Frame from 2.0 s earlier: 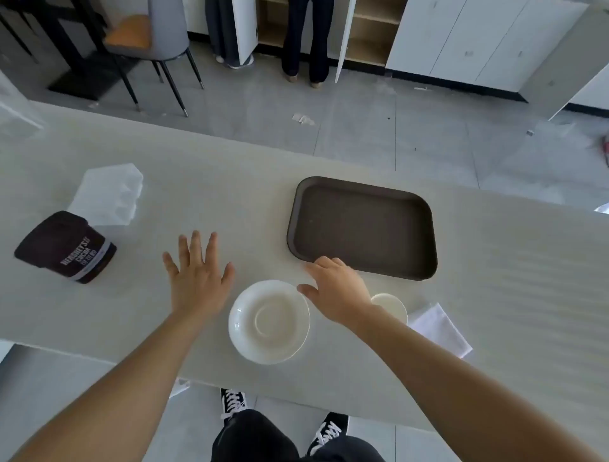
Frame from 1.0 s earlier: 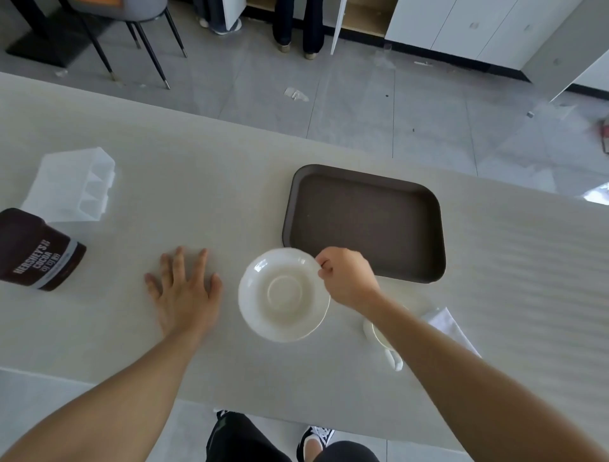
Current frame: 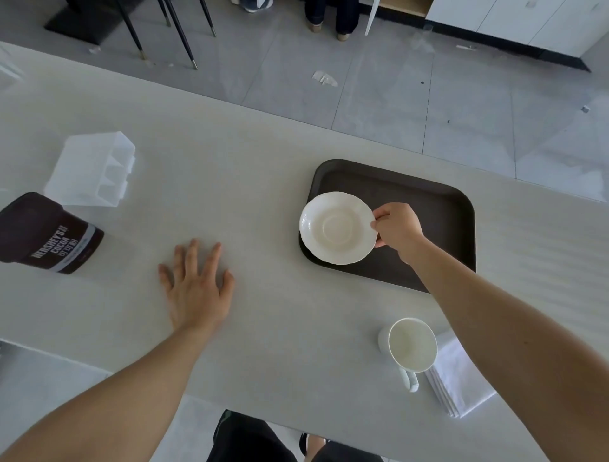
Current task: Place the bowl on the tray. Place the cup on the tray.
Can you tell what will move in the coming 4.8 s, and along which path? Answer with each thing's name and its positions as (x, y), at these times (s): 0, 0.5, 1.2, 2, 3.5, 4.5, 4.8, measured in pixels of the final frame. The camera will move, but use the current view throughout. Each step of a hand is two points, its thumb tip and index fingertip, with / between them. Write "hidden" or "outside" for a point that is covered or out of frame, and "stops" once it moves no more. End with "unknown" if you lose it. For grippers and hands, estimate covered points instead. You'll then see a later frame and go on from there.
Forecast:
white cup with handle: (409, 345) (409, 345) (409, 345) (408, 333) (401, 235) stops
right hand: (384, 226)/(371, 224) (381, 225)/(382, 224) (401, 376)/(437, 380) (418, 361)/(424, 371) (430, 234)/(424, 233) (467, 326)/(470, 312) (459, 354)/(482, 343)

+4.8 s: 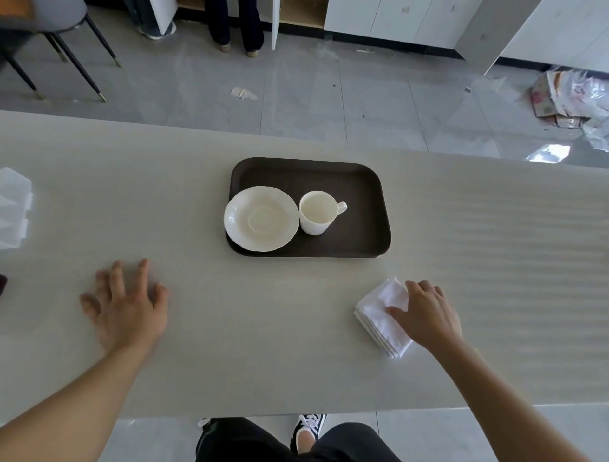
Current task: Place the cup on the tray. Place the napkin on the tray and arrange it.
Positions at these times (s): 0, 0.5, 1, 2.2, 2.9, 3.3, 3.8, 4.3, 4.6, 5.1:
white shallow bowl: (262, 219) (262, 219) (262, 219) (262, 219) (262, 219) (262, 219) (262, 219) (264, 203) (265, 193) (265, 186)
folded white napkin: (389, 317) (375, 322) (369, 288) (369, 228) (365, 232) stops
left hand: (157, 290)/(141, 267) (158, 289)/(142, 268) (225, 269)/(194, 248) (222, 267)/(194, 250) stops
right hand: (388, 304)/(406, 289) (374, 306)/(394, 299) (373, 275)/(389, 277) (393, 227)/(404, 221) (324, 175)/(325, 176) (280, 183)/(285, 185) (277, 190)/(279, 191) (290, 182)/(290, 184) (295, 178)/(296, 180) (297, 175)/(297, 176)

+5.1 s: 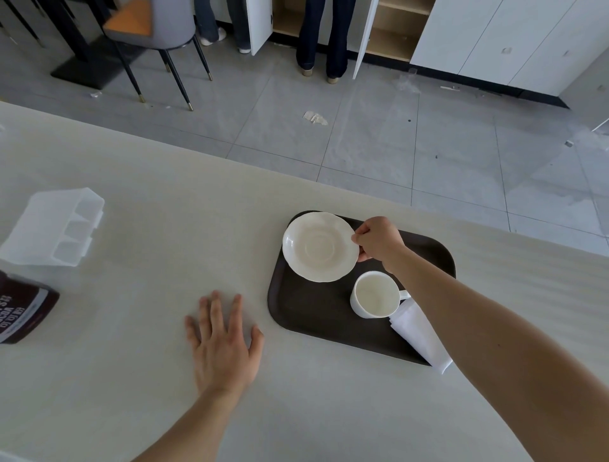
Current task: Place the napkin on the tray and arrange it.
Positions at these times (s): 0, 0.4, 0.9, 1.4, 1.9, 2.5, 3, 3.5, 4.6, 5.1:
white cup with handle: (375, 295) (375, 295) (375, 295) (375, 295) (376, 293) (389, 263) (390, 253) (384, 248) stops
right hand: (358, 237)/(357, 239) (359, 237)/(358, 238) (364, 234)/(365, 240) (417, 305)/(404, 291) (406, 292)/(402, 293) (410, 276)/(411, 279) (396, 270)/(400, 286) (383, 265)/(385, 282) stops

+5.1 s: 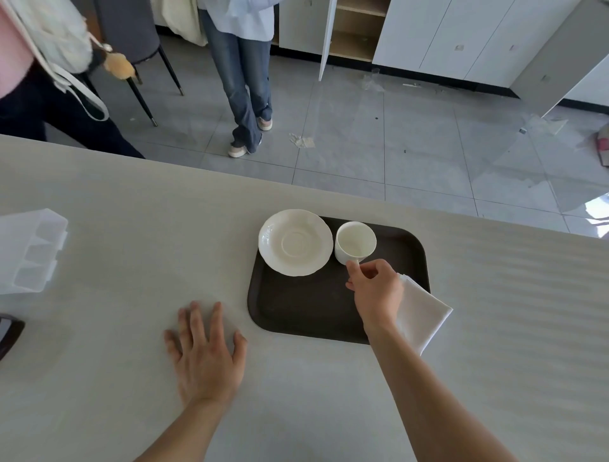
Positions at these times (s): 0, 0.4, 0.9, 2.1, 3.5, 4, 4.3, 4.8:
folded white napkin: (413, 313) (413, 313) (413, 313) (407, 299) (408, 293) (407, 281) (405, 271) (402, 264)
left hand: (234, 336)/(213, 311) (234, 337)/(213, 311) (235, 336)/(213, 311) (237, 337)/(214, 312) (358, 328)/(366, 324) (360, 317)/(374, 318) (361, 311)/(374, 306) (369, 302)/(378, 298)
right hand: (353, 257)/(357, 272) (357, 261)/(362, 272) (430, 285)/(439, 279) (418, 308)/(423, 309) (417, 321)/(418, 315) (420, 310)/(420, 307) (419, 299)/(421, 296) (419, 289)/(420, 290)

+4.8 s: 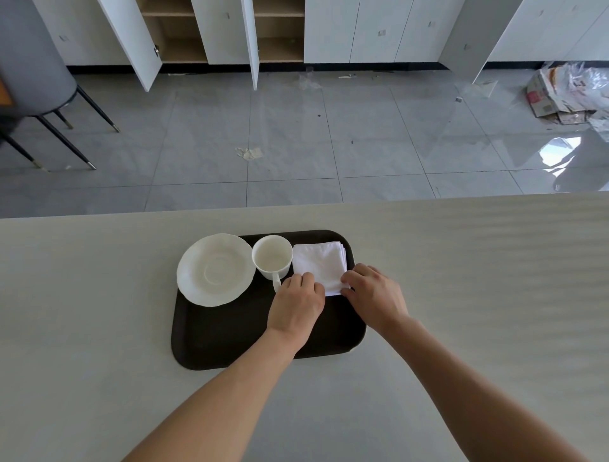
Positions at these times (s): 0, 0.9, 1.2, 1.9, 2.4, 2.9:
left hand: (299, 313)/(306, 308) (322, 299)/(320, 281) (332, 296)/(323, 272) (337, 293)/(323, 259) (326, 305)/(317, 271) (327, 310)/(318, 274)
right hand: (347, 288)/(349, 288) (348, 287)/(348, 286) (342, 276)/(339, 248) (339, 274)/(338, 248) (347, 293)/(347, 291) (347, 290)/(345, 284)

